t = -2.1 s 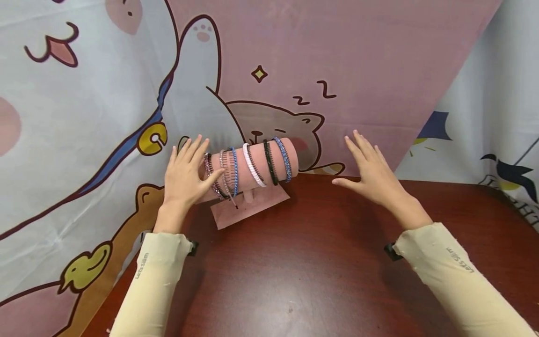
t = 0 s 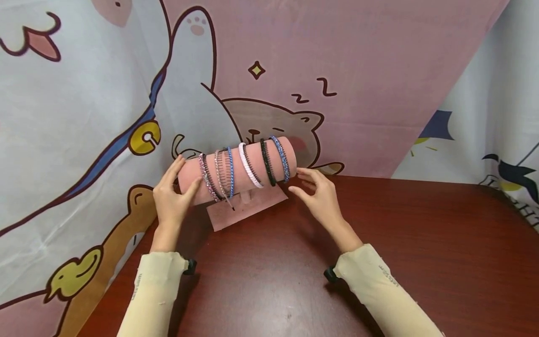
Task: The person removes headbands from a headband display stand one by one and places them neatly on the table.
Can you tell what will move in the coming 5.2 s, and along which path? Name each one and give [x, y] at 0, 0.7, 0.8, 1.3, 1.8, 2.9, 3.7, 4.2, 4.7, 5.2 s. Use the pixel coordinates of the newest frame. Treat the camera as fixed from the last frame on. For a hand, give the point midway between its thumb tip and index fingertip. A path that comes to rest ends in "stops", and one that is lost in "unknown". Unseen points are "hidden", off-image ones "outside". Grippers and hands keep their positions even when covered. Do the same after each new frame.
blue beaded headband: [282, 155] [282, 155] [282, 155] [285, 155] [292, 152] [302, 147] [314, 151] [318, 156] [322, 166] [321, 175]
right hand: [299, 179] [293, 176] [292, 176] [297, 176] [306, 172] [321, 161] [336, 165] [341, 167] [348, 170] [350, 176]

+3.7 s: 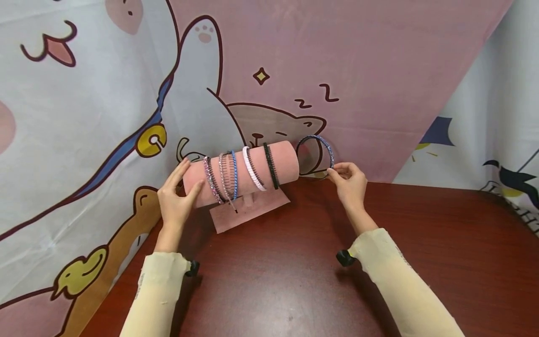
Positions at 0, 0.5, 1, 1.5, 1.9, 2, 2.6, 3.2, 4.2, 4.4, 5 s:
blue beaded headband: [317, 155] [320, 160] [324, 170] [324, 178] [323, 182] [324, 183] [320, 190] [321, 193] stops
right hand: [338, 169] [343, 171] [349, 174] [351, 180] [352, 182] [351, 183] [347, 186] [347, 189] [351, 190] stops

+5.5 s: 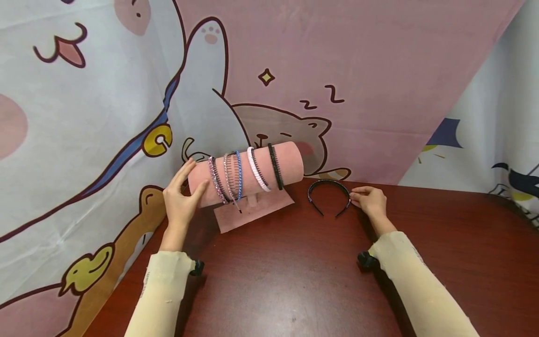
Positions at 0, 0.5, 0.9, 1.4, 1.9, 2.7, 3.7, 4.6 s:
right hand: [358, 192] [358, 192] [355, 191] [348, 191] [339, 191] [325, 195] [308, 195] [295, 193]

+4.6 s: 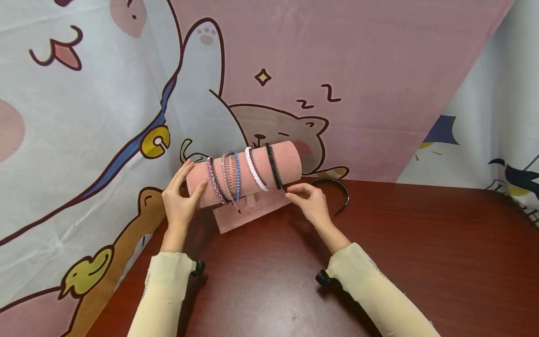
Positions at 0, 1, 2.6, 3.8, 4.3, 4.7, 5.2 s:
black toothed headband: [274, 166] [273, 166] [280, 163] [289, 161] [298, 157] [304, 156] [312, 157]
right hand: [293, 192] [285, 187] [293, 185] [304, 180] [315, 178] [322, 176] [333, 175]

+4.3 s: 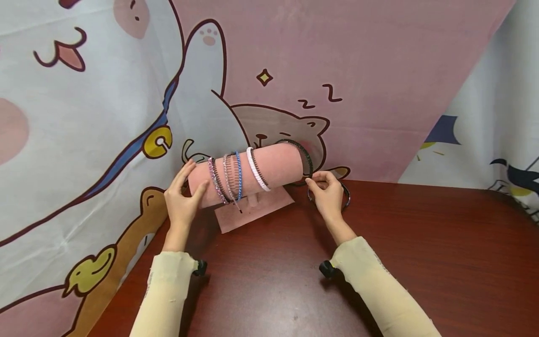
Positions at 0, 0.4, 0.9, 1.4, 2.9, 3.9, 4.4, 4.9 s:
black toothed headband: [299, 157] [305, 156] [314, 157] [329, 163] [359, 191] [374, 195] stops
right hand: [316, 178] [324, 176] [334, 175] [356, 173] [388, 177] [404, 180] [404, 182] [402, 186]

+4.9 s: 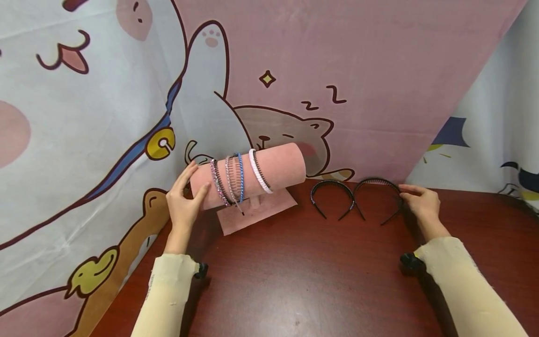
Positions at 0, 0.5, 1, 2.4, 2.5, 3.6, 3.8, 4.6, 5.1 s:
right hand: [408, 189] [407, 190] [409, 192] [409, 192] [409, 192] [407, 191] [405, 192] [392, 194] [383, 196]

